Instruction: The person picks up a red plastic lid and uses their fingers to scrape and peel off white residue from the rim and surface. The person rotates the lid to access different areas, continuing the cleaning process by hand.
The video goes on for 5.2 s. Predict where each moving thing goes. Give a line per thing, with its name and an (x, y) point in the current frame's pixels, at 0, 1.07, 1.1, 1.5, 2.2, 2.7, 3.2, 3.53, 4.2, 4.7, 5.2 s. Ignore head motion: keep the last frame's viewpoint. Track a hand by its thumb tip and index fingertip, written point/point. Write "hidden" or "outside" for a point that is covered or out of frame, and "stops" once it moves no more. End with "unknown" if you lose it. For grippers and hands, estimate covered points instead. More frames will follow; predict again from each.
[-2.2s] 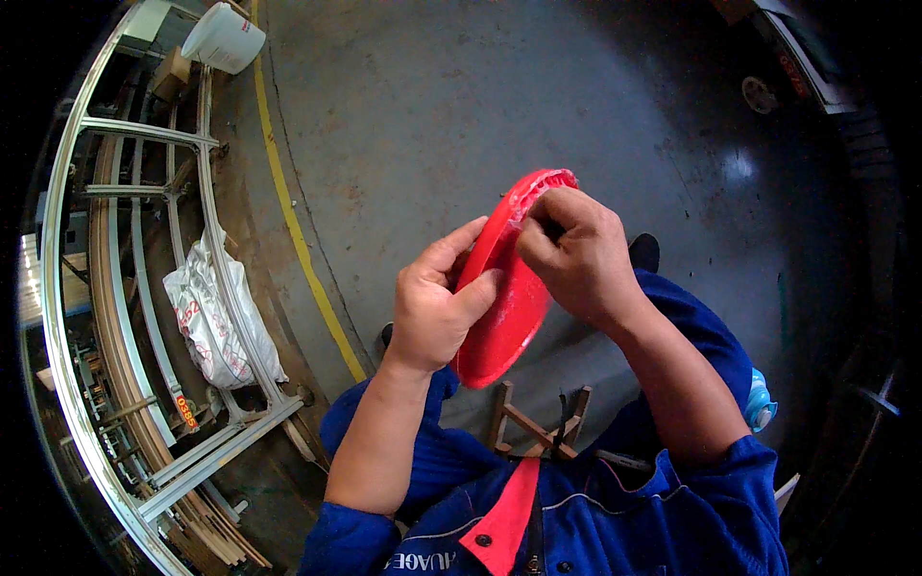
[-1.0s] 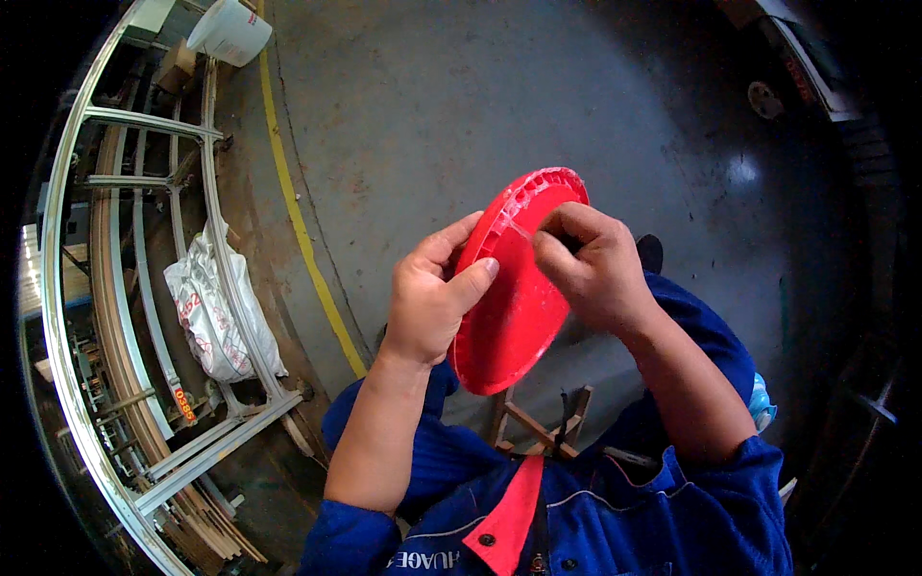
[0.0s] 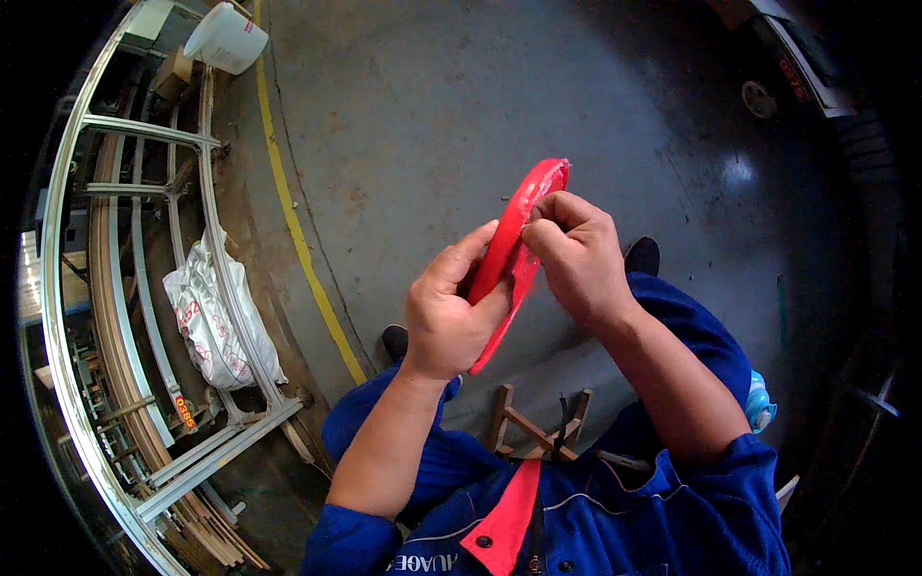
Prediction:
red plastic lid: (513, 262) (513, 265) (514, 264) (520, 261) (510, 243) (525, 279) (510, 260) (506, 246) (513, 247) (527, 278) (536, 282)
left hand: (510, 276)/(495, 226) (490, 264)/(479, 214) (491, 264)/(480, 214) (502, 274)/(492, 220) (510, 263)/(489, 219) (505, 260)/(496, 220) (493, 259)/(481, 217) (495, 259)/(481, 215) (514, 266)/(496, 215) (490, 263)/(490, 219) (495, 265)/(498, 222)
right hand: (533, 227)/(529, 233) (519, 222)/(532, 206) (517, 223)/(531, 206) (531, 213)/(535, 207) (513, 256)/(511, 251) (521, 252)/(522, 246) (496, 250)/(500, 231) (497, 253)/(503, 238) (517, 250)/(515, 244) (536, 255)/(529, 246) (551, 223)/(554, 223)

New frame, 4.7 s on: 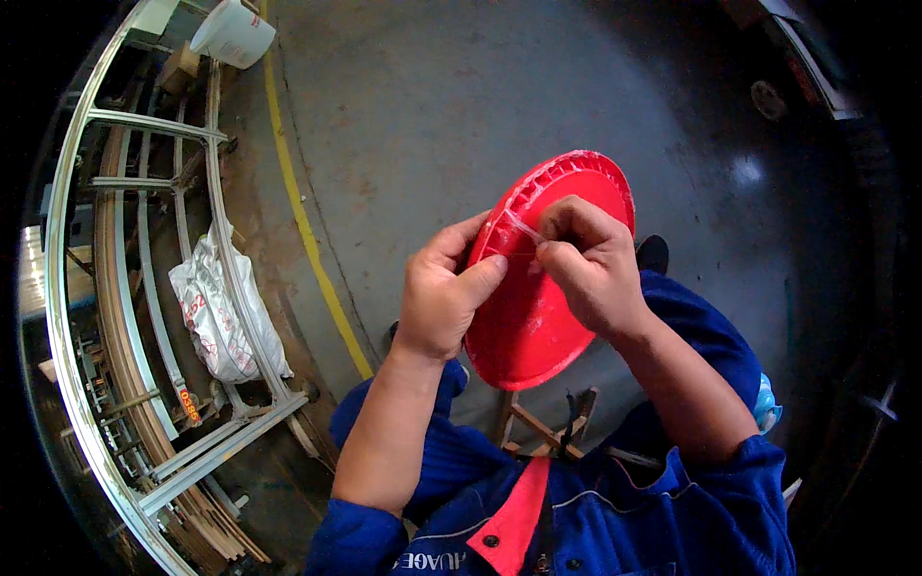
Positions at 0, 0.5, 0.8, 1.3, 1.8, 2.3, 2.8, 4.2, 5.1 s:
red plastic lid: (539, 274) (548, 278) (541, 282) (485, 226) (464, 208) (452, 205) (453, 204) (502, 240) (520, 256)
left hand: (501, 258)/(502, 214) (506, 260)/(510, 217) (511, 265)/(514, 222) (475, 244)/(462, 204) (506, 260)/(490, 211) (503, 251)/(494, 213) (502, 246)/(495, 210) (431, 223)/(454, 196) (440, 238)/(474, 205)
right hand: (548, 250)/(542, 242) (564, 218)/(567, 218) (575, 217)/(571, 216) (578, 234)/(556, 205) (524, 261)/(534, 234) (526, 255)/(527, 236) (524, 257)/(530, 240) (573, 234)/(569, 222) (529, 212)/(526, 238)

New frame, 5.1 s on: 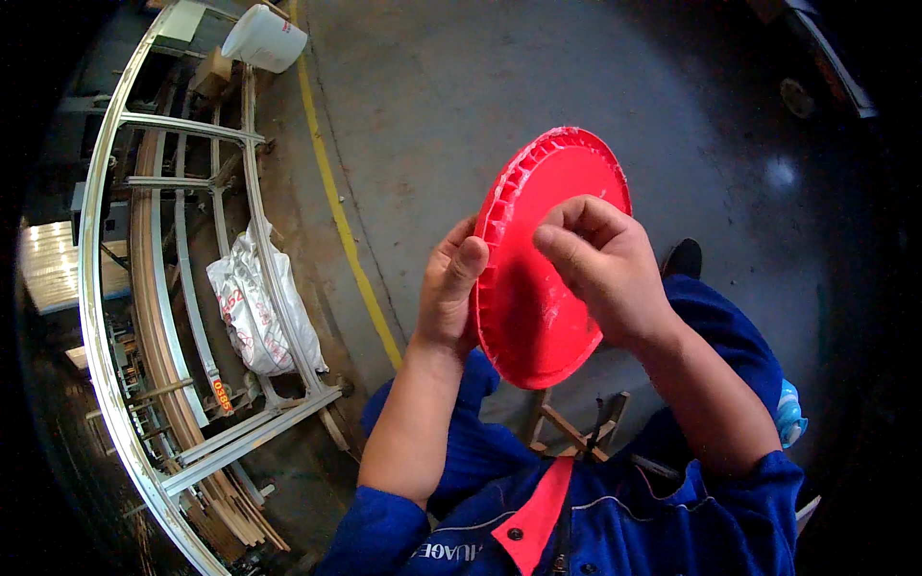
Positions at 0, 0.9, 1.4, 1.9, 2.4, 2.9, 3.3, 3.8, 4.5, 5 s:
red plastic lid: (545, 256) (545, 212) (552, 212) (555, 159) (528, 219) (514, 216) (533, 231) (501, 223) (533, 214) (539, 219)
left hand: (469, 239)/(502, 207) (553, 279)/(533, 212) (565, 278)/(544, 210) (566, 267)/(552, 213) (497, 212)/(497, 203) (476, 208)/(479, 198) (472, 206)/(485, 193) (466, 207)/(472, 192) (475, 211)/(482, 186) (478, 213)/(486, 184)
right hand: (552, 215)/(550, 240) (552, 230)/(548, 243) (559, 231)/(554, 240) (560, 227)/(562, 233) (513, 287)/(527, 282) (505, 292)/(514, 279) (509, 299)/(515, 289) (504, 287)/(509, 265) (500, 287)/(504, 296) (502, 291)/(506, 306)

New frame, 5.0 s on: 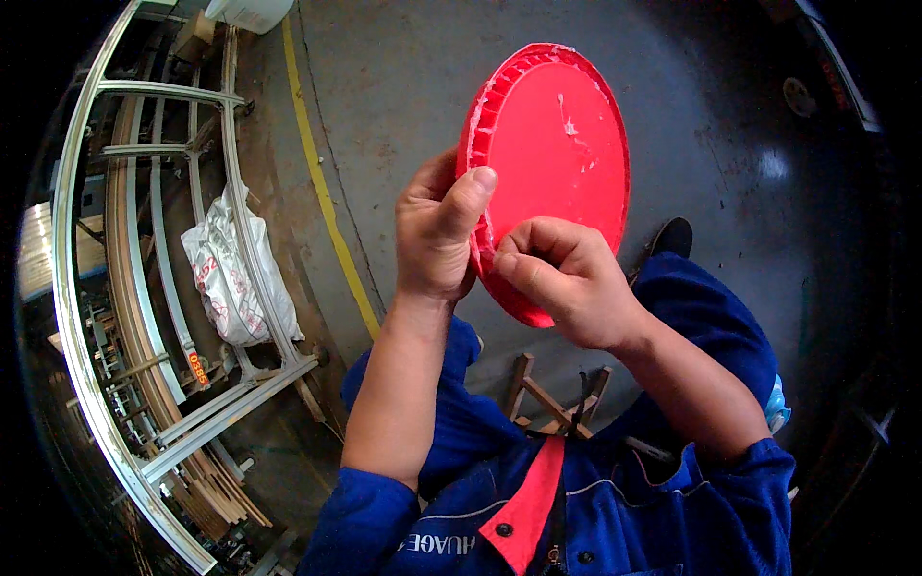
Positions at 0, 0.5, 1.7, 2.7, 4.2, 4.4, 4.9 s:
red plastic lid: (546, 179) (548, 184) (468, 145) (510, 168) (520, 187) (487, 189) (516, 188)
left hand: (479, 166)/(488, 137) (486, 167)/(494, 140) (413, 151)/(417, 123) (447, 155)/(462, 139) (442, 156)/(462, 139) (430, 152)/(450, 137) (455, 151)/(476, 140)
right hand: (502, 257)/(504, 274) (518, 260)/(518, 277) (523, 285)/(524, 287) (501, 295)/(495, 277) (521, 309)/(520, 295) (538, 285)/(537, 271) (504, 291)/(493, 272)

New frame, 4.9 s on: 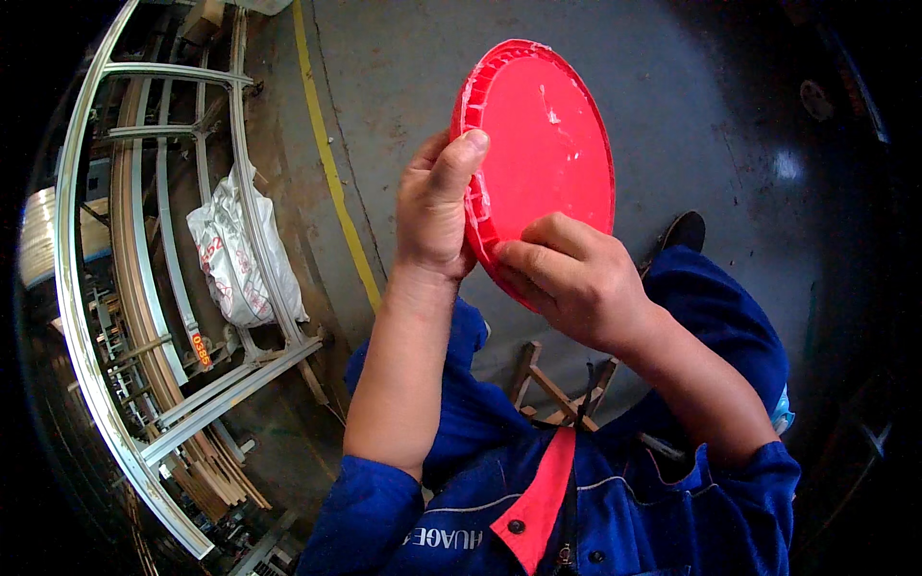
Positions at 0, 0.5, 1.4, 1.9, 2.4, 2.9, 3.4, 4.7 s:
red plastic lid: (536, 170) (533, 171) (554, 181) (565, 179) (548, 169) (550, 166) (552, 151) (556, 165)
white residue strip: hidden hidden hidden hidden (653, 213) (623, 247) hidden (561, 254)
left hand: (473, 129)/(494, 119) (471, 127)/(493, 117) (498, 139)/(514, 130) (500, 144)/(517, 128) (433, 129)/(477, 117) (446, 143)/(488, 117) (512, 158)/(513, 125) (482, 148)/(491, 149)
right hand: (519, 277)/(509, 257) (521, 281)/(519, 260) (535, 301)/(537, 281) (545, 295)/(566, 284) (653, 207)/(641, 237) (638, 264)/(608, 233) (519, 232)/(533, 233) (576, 274)/(582, 279)

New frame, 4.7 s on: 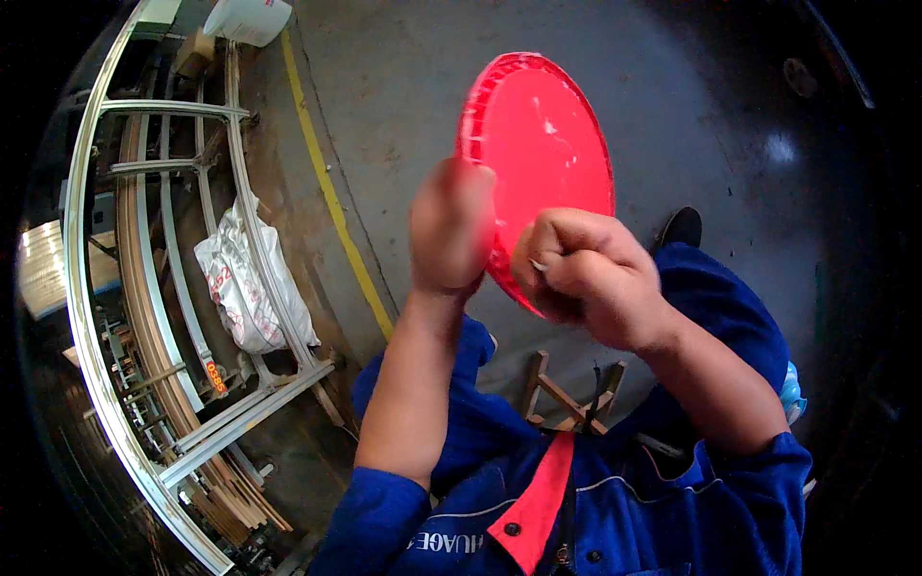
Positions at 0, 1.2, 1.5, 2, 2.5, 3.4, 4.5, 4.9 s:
red plastic lid: (537, 179) (536, 156) (538, 186) (536, 188) (514, 185) (478, 202) (486, 222) (500, 225)
white residue strip: (539, 266) (531, 244) (530, 239) (530, 240) (622, 199) hidden (531, 225) (544, 211)
left hand: (465, 169)/(476, 169) (487, 188)/(501, 147) (509, 182)/(513, 146) (501, 188)/(498, 147) (435, 177)/(456, 147) (457, 159)/(456, 142) (501, 167)/(474, 156) (510, 165)/(489, 149)
right hand: (555, 284)/(562, 288) (524, 237)/(532, 239) (544, 240)/(538, 250) (557, 244)/(551, 252) (610, 215)/(607, 212) (530, 249)/(524, 256) (557, 219)/(551, 224) (575, 195)/(559, 203)

